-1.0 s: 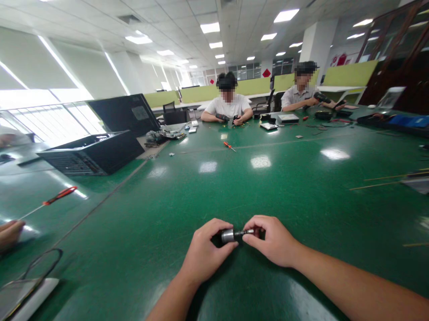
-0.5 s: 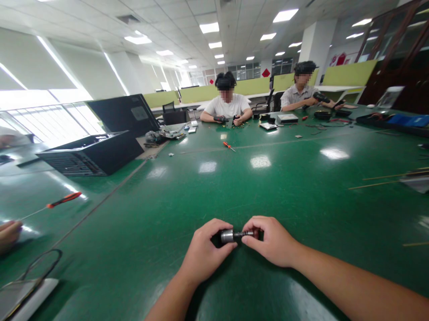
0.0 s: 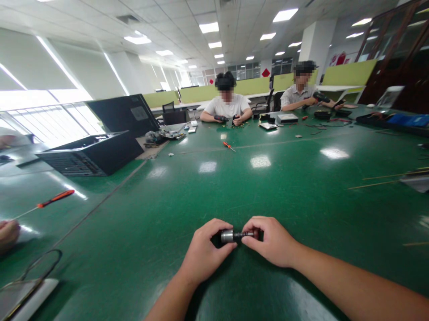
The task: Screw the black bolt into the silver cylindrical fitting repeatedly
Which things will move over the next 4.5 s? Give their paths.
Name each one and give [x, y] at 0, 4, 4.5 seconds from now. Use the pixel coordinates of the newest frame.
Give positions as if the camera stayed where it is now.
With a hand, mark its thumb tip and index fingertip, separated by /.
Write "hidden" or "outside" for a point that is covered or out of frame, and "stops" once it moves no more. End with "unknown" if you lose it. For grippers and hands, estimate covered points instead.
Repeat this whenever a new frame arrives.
silver cylindrical fitting: [227, 235] [152, 271] [230, 234]
black bolt: [243, 234] [151, 265] [243, 229]
left hand: [232, 243]/[233, 232] [165, 274]/[158, 258] [235, 241]/[242, 228]
right hand: [245, 240]/[244, 239] [245, 265]/[237, 251] [245, 244]/[237, 227]

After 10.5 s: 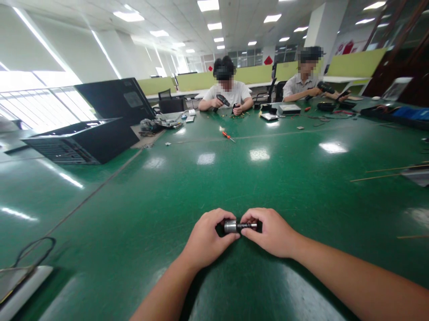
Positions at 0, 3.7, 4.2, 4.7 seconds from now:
silver cylindrical fitting: [231, 226] hidden hidden [114, 281]
black bolt: [247, 226] hidden hidden [106, 281]
right hand: [245, 232]/[241, 228] [247, 278]/[230, 263] [247, 279]/[230, 264] [244, 256]/[233, 242]

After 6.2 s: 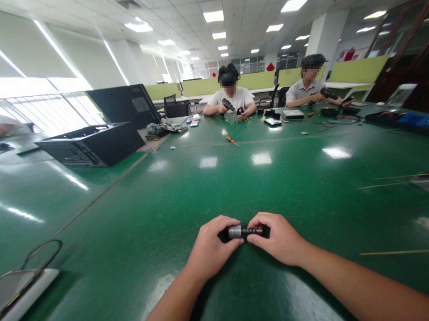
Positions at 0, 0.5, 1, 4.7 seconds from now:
right hand: [251, 238]/[249, 234] [251, 233]/[251, 233] [252, 231]/[252, 229] [249, 250]/[234, 235]

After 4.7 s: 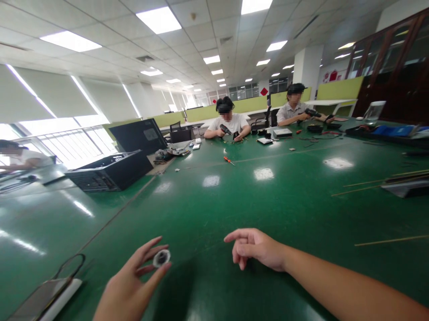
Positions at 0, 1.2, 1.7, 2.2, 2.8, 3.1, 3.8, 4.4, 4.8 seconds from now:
right hand: [236, 248]/[227, 240] [241, 236]/[240, 237] [242, 234]/[242, 236] [242, 233]/[243, 235] [242, 233]/[243, 236] [242, 235]/[243, 238] [243, 238]/[244, 239] stops

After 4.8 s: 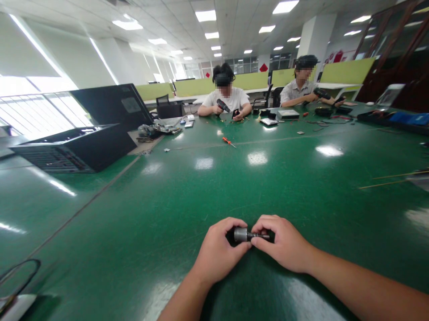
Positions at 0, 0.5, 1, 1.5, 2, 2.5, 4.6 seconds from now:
left hand: [249, 243]/[249, 231] [249, 243]/[249, 231] [249, 243]/[249, 230] [250, 243]/[249, 230] [249, 244]/[249, 231] [247, 240]/[246, 227] [273, 276]/[295, 264]
right hand: [254, 240]/[254, 240] [254, 241]/[254, 241] [255, 242]/[255, 241] [255, 242]/[254, 240] [255, 242]/[255, 241] [257, 232]/[258, 233] [273, 273]/[264, 280]

